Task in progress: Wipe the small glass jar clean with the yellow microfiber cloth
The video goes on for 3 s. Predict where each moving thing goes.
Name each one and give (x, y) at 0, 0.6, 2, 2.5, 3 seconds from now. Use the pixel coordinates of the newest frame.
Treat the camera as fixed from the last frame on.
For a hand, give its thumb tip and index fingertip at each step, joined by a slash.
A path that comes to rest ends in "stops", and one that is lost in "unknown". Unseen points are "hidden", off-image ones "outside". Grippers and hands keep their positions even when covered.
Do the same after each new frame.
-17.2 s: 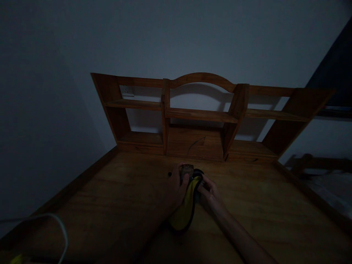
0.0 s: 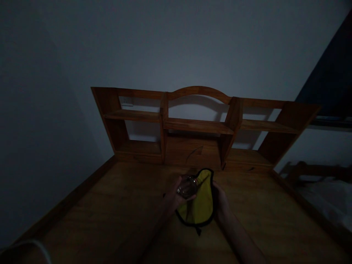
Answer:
small glass jar: (184, 184) (188, 186) (182, 182) (189, 185) (197, 196)
yellow microfiber cloth with dark edging: (199, 202) (200, 203) (196, 204) (198, 205) (198, 211)

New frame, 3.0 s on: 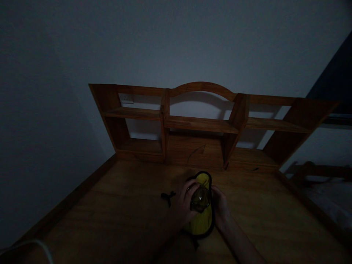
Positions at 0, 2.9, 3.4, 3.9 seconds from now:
yellow microfiber cloth with dark edging: (200, 213) (199, 216) (216, 241) outside
left hand: (198, 206)/(199, 185) (203, 206)/(216, 196) outside outside
right hand: (209, 187)/(205, 188) (212, 187)/(210, 186) (251, 204)/(243, 201) (288, 226)/(281, 233)

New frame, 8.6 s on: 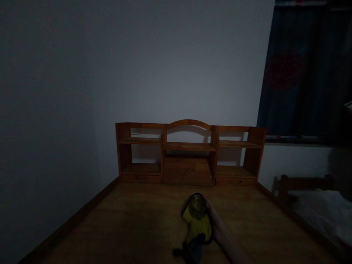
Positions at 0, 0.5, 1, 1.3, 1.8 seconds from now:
small glass jar: (198, 206) (196, 195) (187, 193) (189, 199) (186, 192)
yellow microfiber cloth with dark edging: (196, 227) (199, 216) (194, 211) (194, 214) (194, 219)
right hand: (204, 198)/(196, 204) (200, 186)/(192, 191) (201, 187)/(192, 190) (195, 193)/(193, 184) (195, 197)/(193, 194)

